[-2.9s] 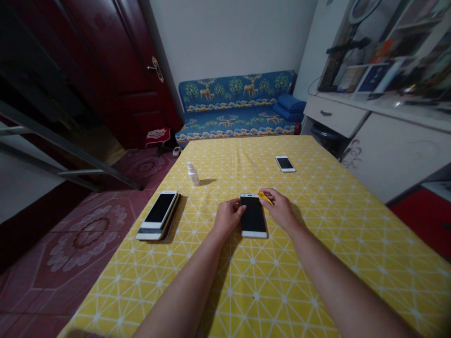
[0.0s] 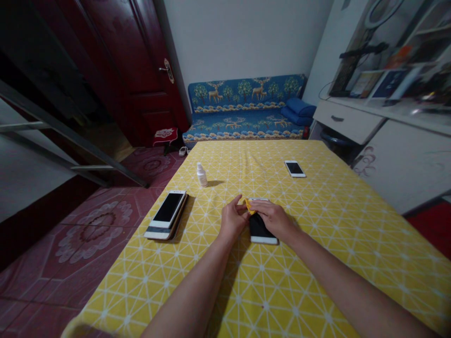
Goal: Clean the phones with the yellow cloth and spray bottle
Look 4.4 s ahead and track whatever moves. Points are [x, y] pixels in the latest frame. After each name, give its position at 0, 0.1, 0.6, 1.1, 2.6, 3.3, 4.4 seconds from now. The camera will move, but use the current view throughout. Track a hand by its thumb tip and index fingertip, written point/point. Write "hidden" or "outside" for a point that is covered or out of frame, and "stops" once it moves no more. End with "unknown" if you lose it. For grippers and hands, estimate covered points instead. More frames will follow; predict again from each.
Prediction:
yellow cloth: [249, 206] [249, 206] [257, 202] [260, 225] [250, 210] [261, 237] [269, 223]
left hand: [254, 215]/[242, 194] [254, 214]/[243, 195] [253, 214]/[244, 197] [253, 214]/[244, 197] [244, 213]/[244, 197] [255, 215]/[246, 199] [254, 215]/[248, 200]
right hand: [260, 210]/[245, 209] [260, 212]/[246, 211] [265, 206]/[251, 203] [276, 234]/[256, 227] [263, 216]/[245, 212] [289, 250]/[258, 240] [288, 233]/[265, 224]

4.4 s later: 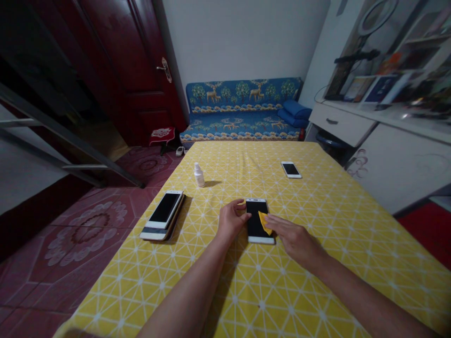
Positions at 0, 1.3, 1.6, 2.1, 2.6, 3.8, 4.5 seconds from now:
white phone with black screen: [259, 221] [259, 221] [259, 222] [259, 221] [259, 221] [259, 220] [254, 213]
yellow cloth: [266, 223] [263, 199] [264, 200] [266, 202] [268, 208] [271, 225] [263, 202]
right hand: [284, 233]/[262, 224] [272, 206]/[258, 201] [272, 206]/[259, 200] [275, 206]/[262, 203] [278, 214]/[263, 211] [283, 231]/[267, 226] [268, 207]/[258, 202]

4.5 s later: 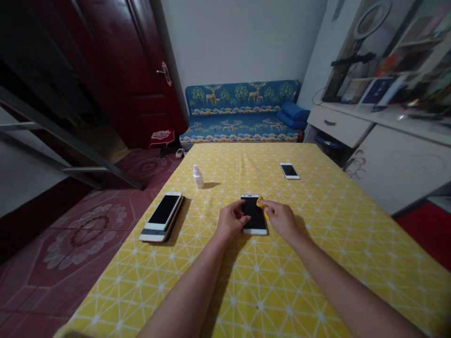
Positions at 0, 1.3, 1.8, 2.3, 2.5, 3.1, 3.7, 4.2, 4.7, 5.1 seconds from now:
white phone with black screen: [253, 214] [253, 213] [253, 212] [252, 208] [251, 204] [251, 207] [249, 207] stops
yellow cloth: [261, 204] [267, 228] [266, 229] [269, 217] [272, 211] [275, 208] [271, 205] [270, 213] [281, 195] [263, 214]
right hand: [267, 208]/[257, 203] [275, 233]/[261, 229] [266, 233]/[261, 231] [272, 219]/[265, 216] [273, 210]/[266, 207] [278, 204]/[270, 199] [278, 207]/[269, 203] [273, 215]/[265, 213] [285, 201]/[283, 195] [270, 217]/[261, 216]

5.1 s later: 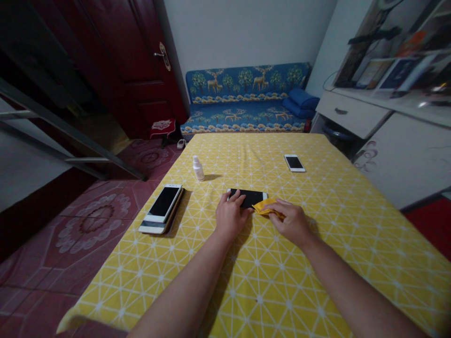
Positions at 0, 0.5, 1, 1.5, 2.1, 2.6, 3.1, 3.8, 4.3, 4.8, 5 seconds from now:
white phone with black screen: [249, 199] [248, 199] [248, 199] [249, 199] [249, 199] [249, 199] [248, 199] [249, 199] [251, 199] [259, 200] [260, 200]
yellow cloth: [265, 207] [264, 195] [263, 202] [262, 201] [264, 198] [256, 198] [256, 198] [262, 194] [253, 196] [252, 197] [264, 191]
left hand: [250, 210]/[245, 195] [249, 210]/[246, 195] [250, 209]/[245, 195] [249, 209]/[245, 195] [248, 209]/[245, 195] [249, 210]/[246, 196] [249, 210]/[244, 194] [236, 208]/[235, 186] [239, 209]/[239, 188] [244, 209]/[239, 188] [246, 210]/[239, 189]
right hand: [272, 211]/[263, 210] [263, 206]/[257, 195] [268, 206]/[259, 197] [267, 206]/[257, 200] [264, 208]/[256, 202] [253, 219]/[250, 200] [250, 221]/[250, 198] [254, 213]/[258, 193] [245, 224]/[248, 197] [243, 227]/[245, 199] [249, 211]/[258, 191]

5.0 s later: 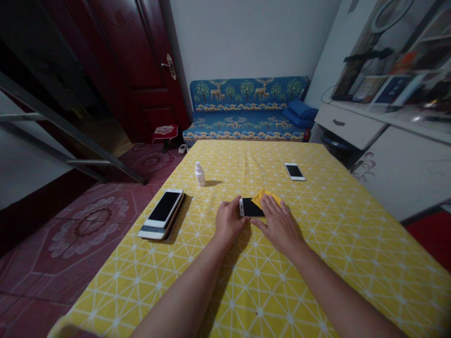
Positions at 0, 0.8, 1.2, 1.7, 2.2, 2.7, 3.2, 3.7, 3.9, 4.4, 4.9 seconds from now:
white phone with black screen: [260, 207] [263, 207] [261, 207] [258, 205] [257, 206] [261, 211] [261, 211] [253, 205] [253, 205] [251, 204] [250, 202]
yellow cloth: [265, 199] [252, 208] [279, 202] [282, 202] [280, 200] [279, 200] [272, 203] [267, 209] [265, 213] [264, 214] [267, 209]
left hand: [246, 217]/[239, 196] [244, 219]/[243, 195] [247, 219]/[246, 200] [248, 217]/[244, 203] [258, 225]/[245, 208] [261, 233]/[257, 216] [265, 233]/[258, 210] [259, 226]/[253, 206] [259, 225]/[252, 206] [257, 224]/[252, 205] [255, 222]/[253, 209]
right hand: [250, 219]/[259, 198] [255, 221]/[243, 214] [279, 209]/[270, 205] [280, 211]/[273, 200] [269, 212]/[274, 195] [270, 210]/[273, 194] [267, 214]/[269, 196] [264, 217]/[261, 204] [265, 216]/[261, 209] [262, 222]/[257, 216] [268, 214]/[260, 203]

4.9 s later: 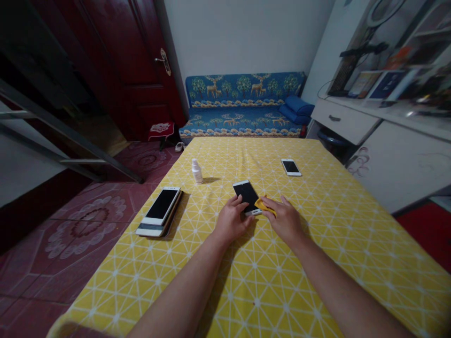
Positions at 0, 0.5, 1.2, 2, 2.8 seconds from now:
white phone with black screen: [247, 198] [247, 203] [248, 207] [242, 204] [241, 204]
yellow cloth: [264, 205] [265, 200] [267, 200] [262, 204] [255, 200]
left hand: [252, 217]/[251, 204] [247, 216]/[249, 210] [251, 219]/[248, 202] [250, 214]/[240, 204] [247, 214]/[242, 205]
right hand: [265, 209]/[257, 199] [272, 205]/[262, 193] [273, 205]/[263, 193] [269, 209]/[260, 204] [256, 212]/[251, 197]

